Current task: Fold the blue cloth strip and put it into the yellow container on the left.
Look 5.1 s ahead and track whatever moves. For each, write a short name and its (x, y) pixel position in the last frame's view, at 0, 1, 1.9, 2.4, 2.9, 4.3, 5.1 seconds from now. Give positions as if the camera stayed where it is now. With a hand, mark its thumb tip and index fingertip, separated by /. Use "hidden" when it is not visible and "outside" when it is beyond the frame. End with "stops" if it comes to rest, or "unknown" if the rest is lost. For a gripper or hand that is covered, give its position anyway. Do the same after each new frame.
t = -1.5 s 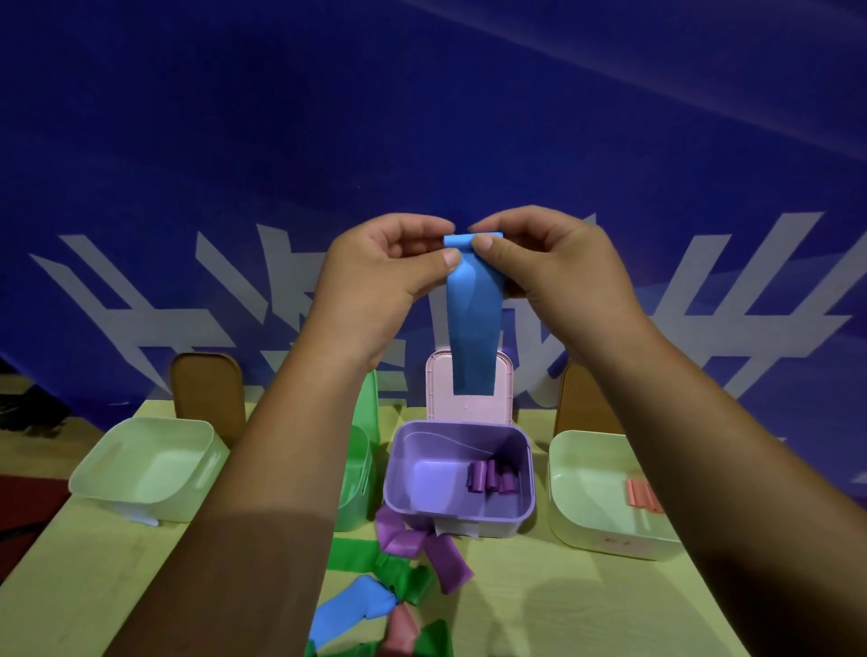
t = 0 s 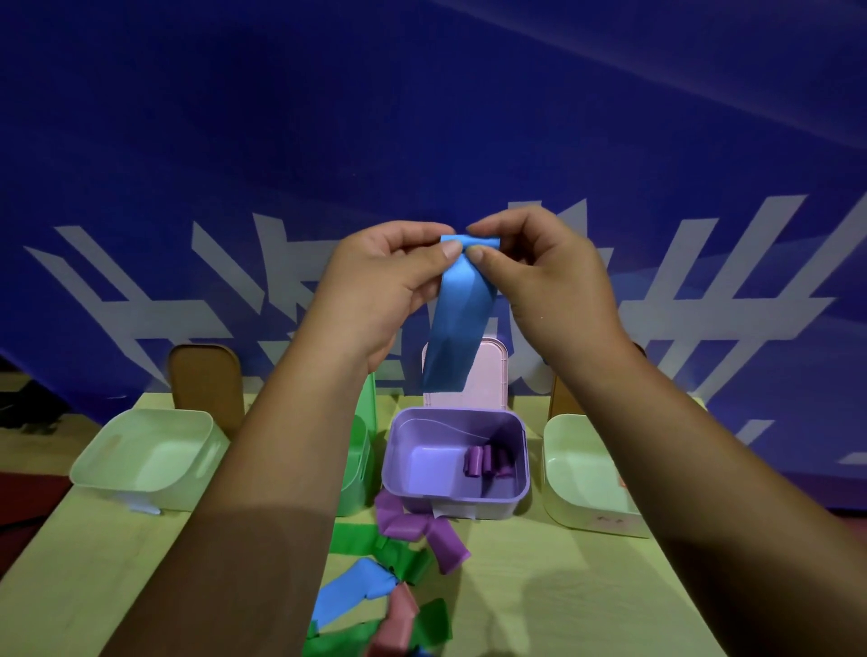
blue cloth strip: (461, 309) (469, 325) (464, 318) (474, 325) (466, 317) (471, 311) (458, 303)
left hand: (449, 251)/(449, 236) (440, 261)/(446, 240) (450, 268)/(449, 237) (448, 273)/(450, 244) (456, 266)/(452, 251) (448, 272)/(444, 251) (443, 271)/(442, 246)
right hand: (480, 249)/(479, 231) (482, 246)/(480, 239) (481, 262)/(481, 248) (477, 256)/(479, 251) (479, 264)/(484, 247) (480, 249)/(477, 235) (481, 245)/(476, 248)

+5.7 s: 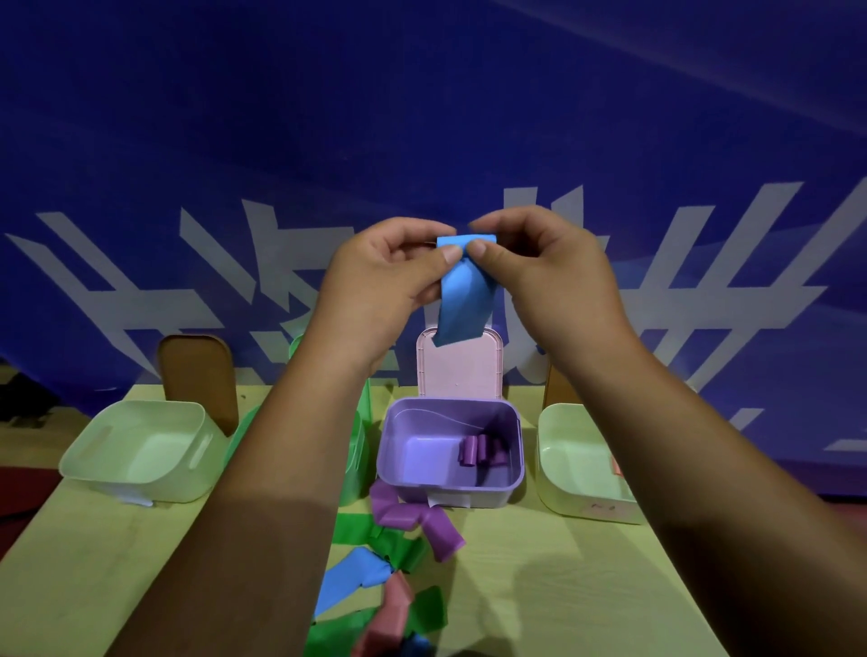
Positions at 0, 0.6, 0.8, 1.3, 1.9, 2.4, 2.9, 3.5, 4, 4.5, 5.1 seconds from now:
left hand: (448, 255)/(446, 238) (454, 261)/(444, 242) (452, 266)/(446, 246) (449, 268)/(447, 248) (450, 258)/(446, 245) (466, 272)/(455, 246) (472, 260)/(457, 250) (455, 257)/(449, 253) (450, 267)/(446, 255) (440, 283)/(439, 259) (449, 277)/(444, 266)
right hand: (481, 242)/(481, 226) (488, 240)/(485, 235) (486, 242)/(488, 229) (485, 248)/(487, 237) (489, 253)/(495, 242) (496, 258)/(504, 246) (493, 273)/(491, 256) (479, 267)/(478, 250) (481, 262)/(474, 263) (480, 264)/(475, 261) (476, 288)/(480, 270)

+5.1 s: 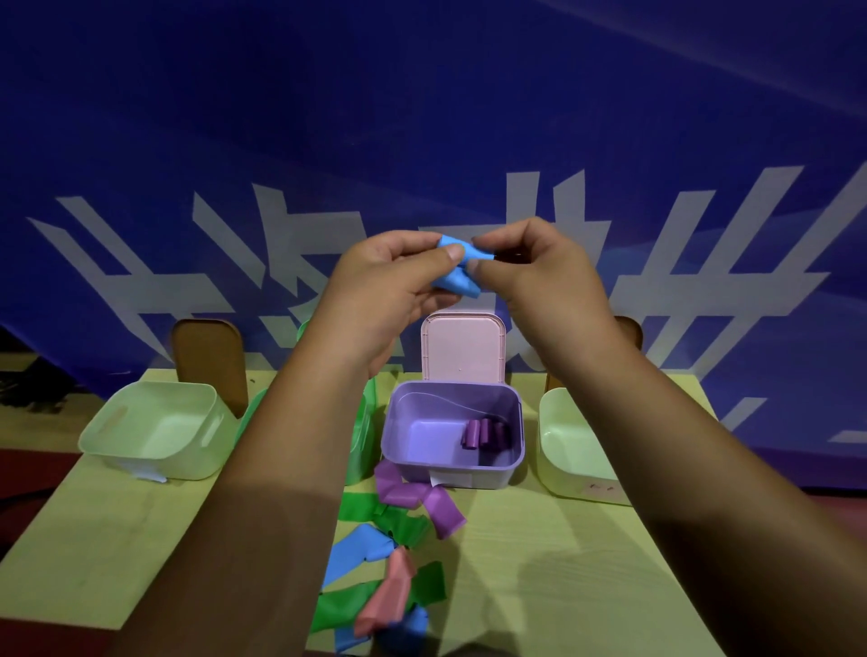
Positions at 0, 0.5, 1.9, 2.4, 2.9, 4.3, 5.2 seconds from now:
blue cloth strip: (459, 265) (445, 265) (234, 374) (185, 401) (220, 429) hidden hidden
left hand: (451, 253)/(446, 243) (436, 270)/(432, 244) (229, 373)/(223, 363) (180, 399)/(173, 392) (220, 431)/(212, 427) (203, 400)/(205, 397) (348, 558)/(340, 533)
right hand: (476, 263)/(480, 246) (461, 282)/(465, 240) (233, 388)/(244, 372) (193, 413)/(199, 407) (209, 409)/(224, 409) (262, 386)/(262, 391) (388, 505)/(386, 510)

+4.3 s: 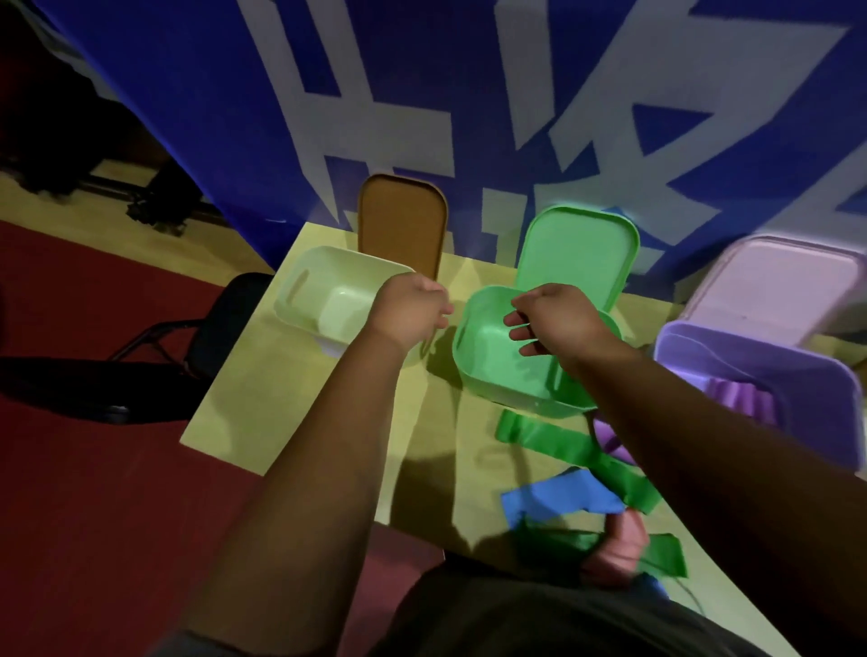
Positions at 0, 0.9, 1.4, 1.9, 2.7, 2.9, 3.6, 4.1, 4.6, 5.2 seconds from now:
blue cloth strip: (561, 497) (577, 491) (601, 483) (670, 428) outside outside outside outside outside outside
left hand: (442, 302)/(447, 301) (570, 506)/(554, 474) (595, 477)/(594, 492) (748, 389)/(699, 384) outside unknown
right hand: (522, 302)/(515, 307) (658, 481)/(652, 485) (657, 505)/(646, 499) (751, 412)/(691, 371) outside outside outside outside outside outside

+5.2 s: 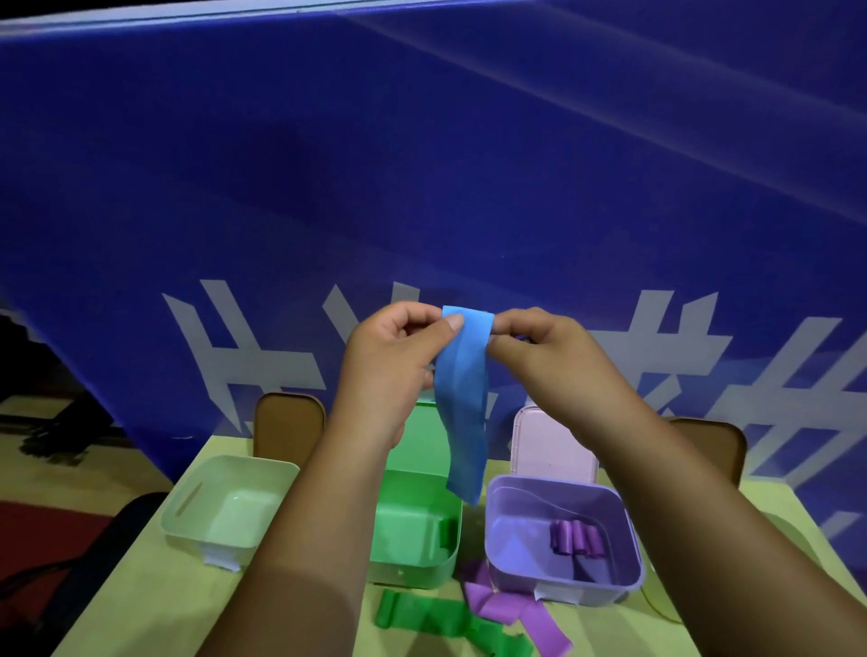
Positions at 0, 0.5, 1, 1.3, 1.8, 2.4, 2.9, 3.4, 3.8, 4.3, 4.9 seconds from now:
blue cloth strip: (463, 401) (441, 389) (432, 397) (443, 384) (438, 403) (450, 423) (452, 424) (451, 449) (457, 431) (462, 436) (461, 428)
left hand: (455, 322)/(451, 324) (435, 313)/(428, 316) (405, 302)/(409, 297) (415, 290)/(420, 299) (422, 292)/(425, 307) (429, 323)/(428, 330) (426, 345)/(429, 344) (430, 366)/(431, 357) (442, 363)/(438, 350) (443, 358)/(440, 337) (446, 351)/(445, 339)
right hand: (494, 342)/(479, 347) (451, 319)/(443, 328) (446, 313)/(437, 316) (451, 313)/(440, 309) (453, 307)/(444, 311) (454, 321)/(447, 330) (460, 339)/(452, 339) (460, 358)/(452, 356) (471, 361)/(459, 350) (476, 360)/(465, 347) (481, 338)/(474, 354)

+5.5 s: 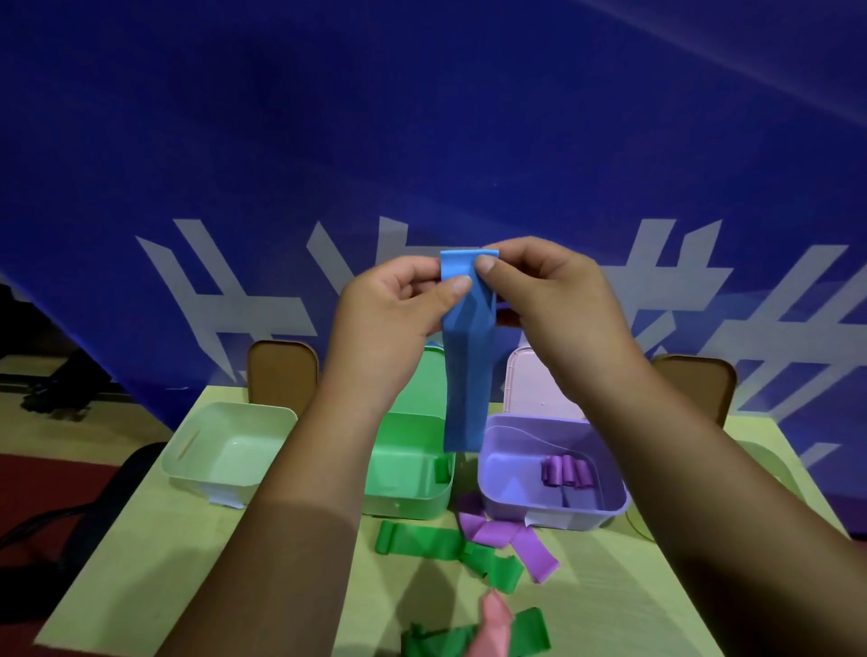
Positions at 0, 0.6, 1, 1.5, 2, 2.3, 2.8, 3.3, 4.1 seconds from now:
blue cloth strip: (469, 350) (487, 307) (563, 213) (709, 45) outside outside (832, 106) (803, 193) (731, 253)
left hand: (459, 285)/(459, 270) (470, 237)/(476, 240) (543, 115)/(549, 112) outside outside outside outside outside (722, 119)/(745, 62)
right hand: (485, 263)/(476, 266) (506, 275)/(480, 271) (580, 182)/(558, 195) outside outside outside outside outside (779, 106)/(757, 88)

